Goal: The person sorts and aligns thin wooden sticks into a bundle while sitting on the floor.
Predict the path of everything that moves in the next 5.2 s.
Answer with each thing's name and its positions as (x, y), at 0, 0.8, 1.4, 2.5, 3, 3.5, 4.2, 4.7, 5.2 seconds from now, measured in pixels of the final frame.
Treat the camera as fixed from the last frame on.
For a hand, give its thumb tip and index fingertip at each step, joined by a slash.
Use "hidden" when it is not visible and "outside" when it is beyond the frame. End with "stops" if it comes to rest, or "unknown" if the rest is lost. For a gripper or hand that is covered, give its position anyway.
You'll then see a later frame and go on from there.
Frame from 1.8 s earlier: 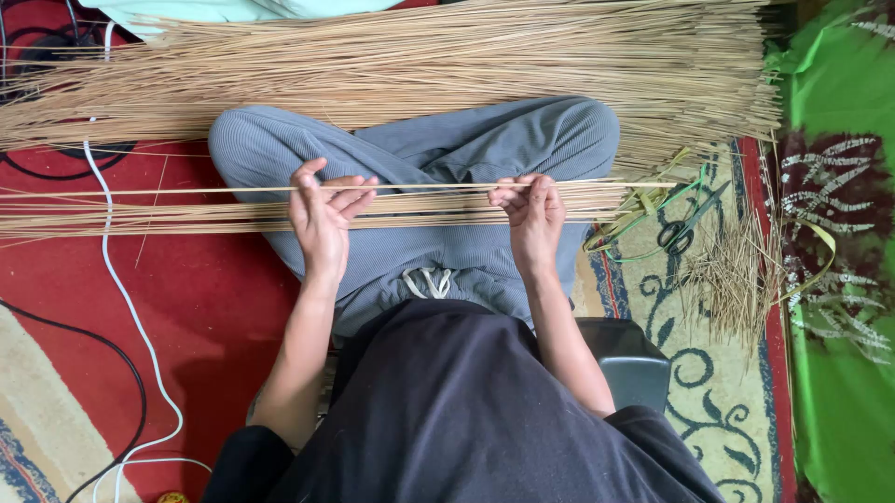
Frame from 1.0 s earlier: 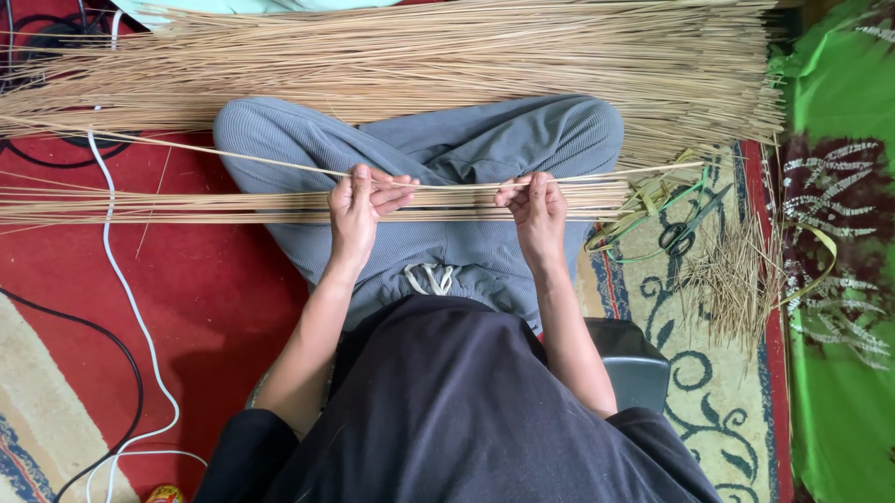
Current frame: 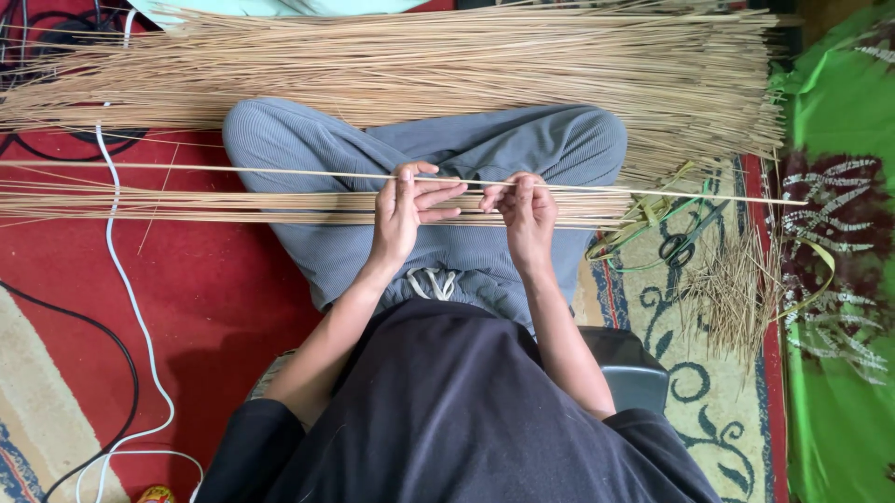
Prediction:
thin wooden stick: (454, 180) (532, 182) (511, 176) (551, 173) (541, 172) (540, 169) (514, 178) (405, 178) (343, 173)
left hand: (399, 169)/(432, 171) (396, 171)/(424, 183) (385, 161)/(411, 171) (295, 165)/(332, 177) (277, 144)/(326, 158) (256, 135)/(299, 149) (187, 141)/(236, 159) (384, 170)/(419, 176) (391, 164)/(421, 169)
right hand: (531, 178)/(509, 181) (547, 173)/(522, 182) (557, 167)/(533, 173) (559, 167)/(537, 172) (574, 165)/(549, 169) (601, 164)/(575, 166) (658, 166)/(627, 168) (531, 174)/(504, 176) (541, 177)/(523, 176)

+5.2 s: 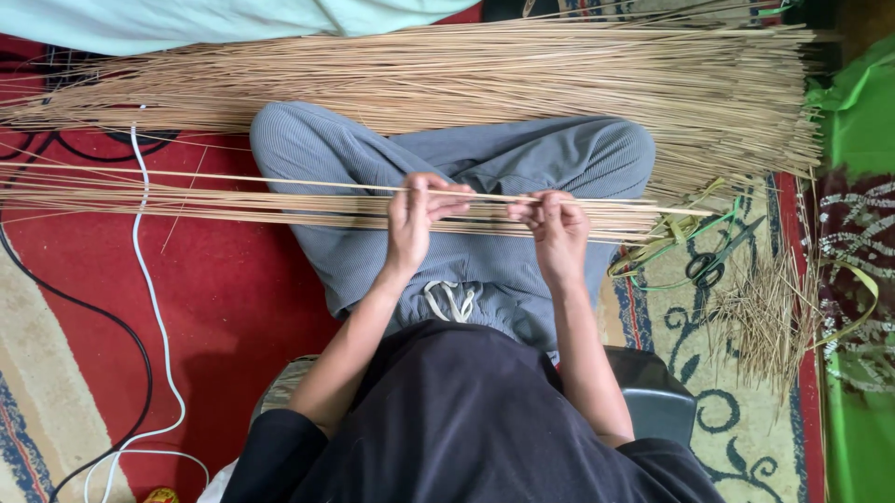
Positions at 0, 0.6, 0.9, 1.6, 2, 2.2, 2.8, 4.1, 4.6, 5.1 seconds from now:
thin wooden stick: (364, 186) (319, 191) (287, 204) (251, 196) (250, 187) (232, 185) (233, 198) (223, 205) stops
left hand: (411, 180)/(440, 185) (387, 178)/(419, 184) (433, 190)/(460, 198) (428, 188)/(443, 192) (428, 187)/(446, 194) (431, 188)/(449, 193) (423, 187)/(441, 197) (411, 188)/(429, 192) stops
right hand: (557, 197)/(539, 196) (578, 191)/(558, 191) (548, 198)/(531, 199) (564, 198)/(543, 193) (548, 200)/(530, 201) (532, 200)/(510, 198) (570, 195)/(540, 200) (515, 201)/(543, 184) (530, 195)/(516, 197) (528, 199)/(517, 205)

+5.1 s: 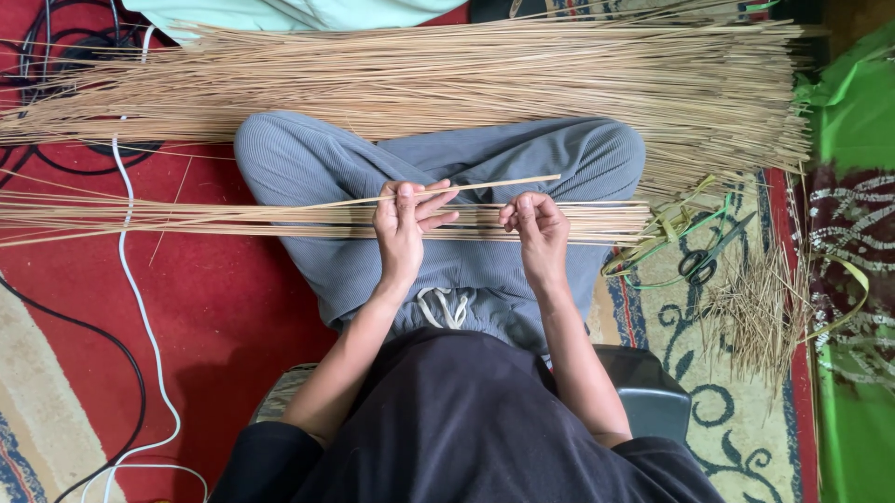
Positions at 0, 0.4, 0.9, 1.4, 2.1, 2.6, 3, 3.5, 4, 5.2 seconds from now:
thin wooden stick: (215, 215) (223, 219) (233, 208) (230, 208) (339, 186) (387, 205) (386, 183) (282, 204) (301, 182) (309, 198)
left hand: (400, 188)/(417, 190) (411, 190)/(427, 182) (425, 195)/(440, 191) (416, 190)/(431, 185) (335, 183)/(365, 183) (248, 174)/(277, 179) (250, 171)/(279, 173) (396, 189)/(439, 195) (361, 183)/(407, 192) (385, 185)/(413, 195)
right hand: (524, 197)/(513, 204) (503, 200)/(499, 188) (497, 197)/(490, 204) (517, 199)/(503, 210) (644, 180)/(620, 177) (694, 185)/(669, 188) (696, 186)/(675, 185) (570, 185)/(560, 183) (591, 178)/(580, 180) (559, 180)/(581, 172)

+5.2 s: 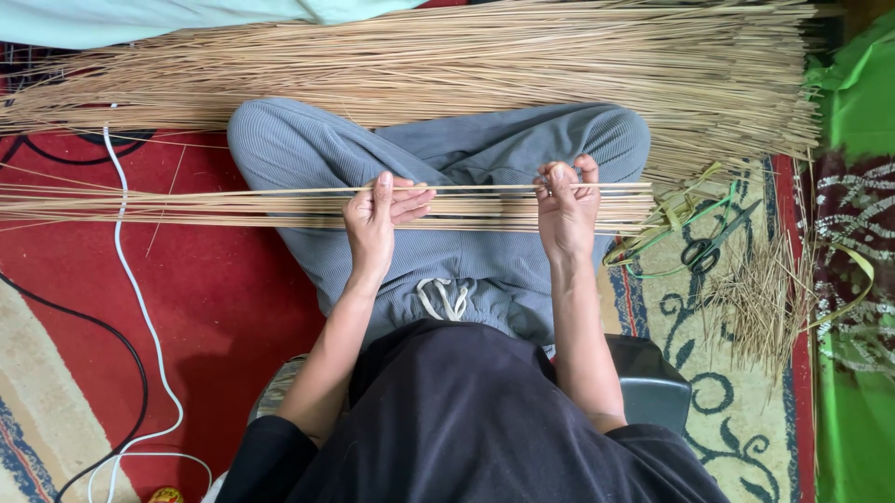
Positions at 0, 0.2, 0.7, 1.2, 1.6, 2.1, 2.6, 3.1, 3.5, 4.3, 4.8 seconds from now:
thin wooden stick: (302, 190) (299, 191) (298, 188) (302, 196) (305, 195) (313, 193) (320, 194) (344, 187) (332, 194) (351, 205) (343, 207)
left hand: (380, 177)/(408, 187) (379, 177)/(408, 187) (370, 177)/(402, 183) (379, 178)/(409, 179) (381, 177)/(411, 178) (381, 177)/(409, 178) (385, 176)/(415, 176) (357, 173)/(385, 149) (376, 176)/(406, 164) (457, 199)/(446, 176) (462, 196)/(461, 186)
right hand: (557, 170)/(579, 162) (580, 164)/(596, 167) (611, 158)/(600, 156) (507, 188)/(518, 158) (493, 193)/(524, 159) (501, 185)/(493, 178) (498, 183)/(498, 185) (513, 179)/(512, 182) (545, 161)/(550, 134) (527, 172)/(526, 174) (517, 184)/(517, 185)

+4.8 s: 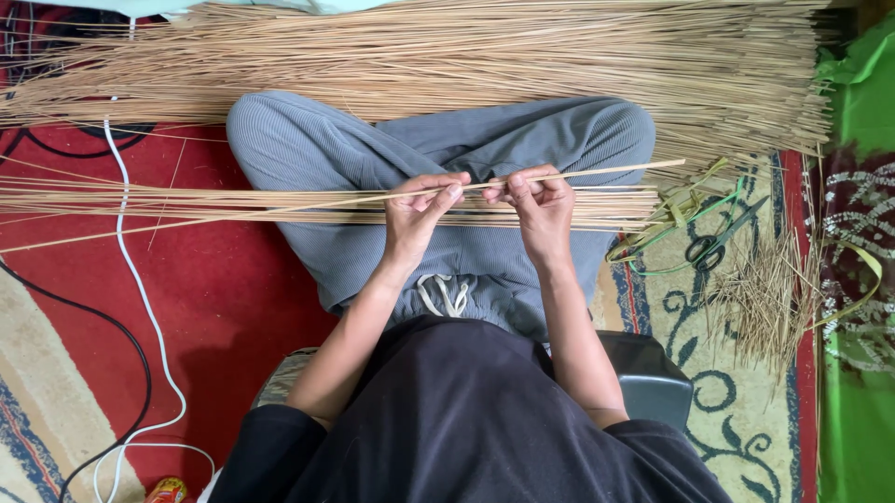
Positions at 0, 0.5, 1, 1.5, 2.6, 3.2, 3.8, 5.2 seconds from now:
thin wooden stick: (340, 203) (354, 191) (370, 159) (431, 157) (395, 162) (313, 159) (310, 176) (311, 167)
left hand: (459, 191)/(458, 180) (391, 159)/(393, 156) (359, 153)/(379, 132) (280, 149)/(314, 135) (172, 155)/(204, 140) (250, 153)/(282, 138) (383, 174)/(421, 169) (342, 176)/(359, 160)
right hand: (516, 178)/(516, 179) (541, 170)/(539, 171) (573, 163)/(568, 162) (651, 159)/(632, 157) (675, 165)/(660, 158) (602, 162)/(584, 163) (523, 183)/(504, 185) (583, 172)/(595, 163)

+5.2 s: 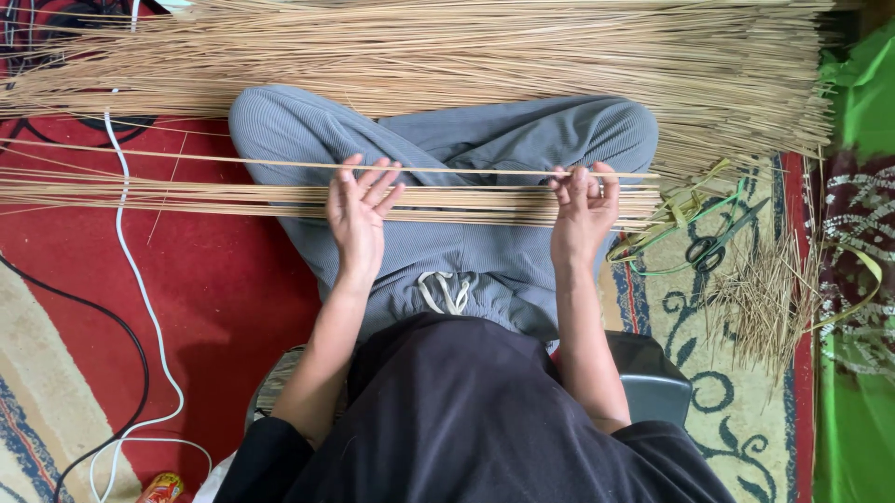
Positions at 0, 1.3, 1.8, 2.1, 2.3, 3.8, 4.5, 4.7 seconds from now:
thin wooden stick: hidden hidden hidden hidden hidden (434, 141) (262, 157) (228, 166)
left hand: (342, 174)/(360, 159) (408, 107)/(409, 96) (415, 90)/(424, 84) (415, 93)/(424, 85) (416, 93)/(426, 82) (434, 155)/(421, 127) (371, 151)/(379, 134) (433, 157)/(438, 144)
right hand: (585, 173)/(596, 164) (523, 117)/(526, 121) (509, 91)/(513, 90) (516, 92)/(516, 84) (506, 92)/(504, 88) (536, 139)/(559, 156) (578, 147)/(587, 138) (541, 155)/(544, 145)

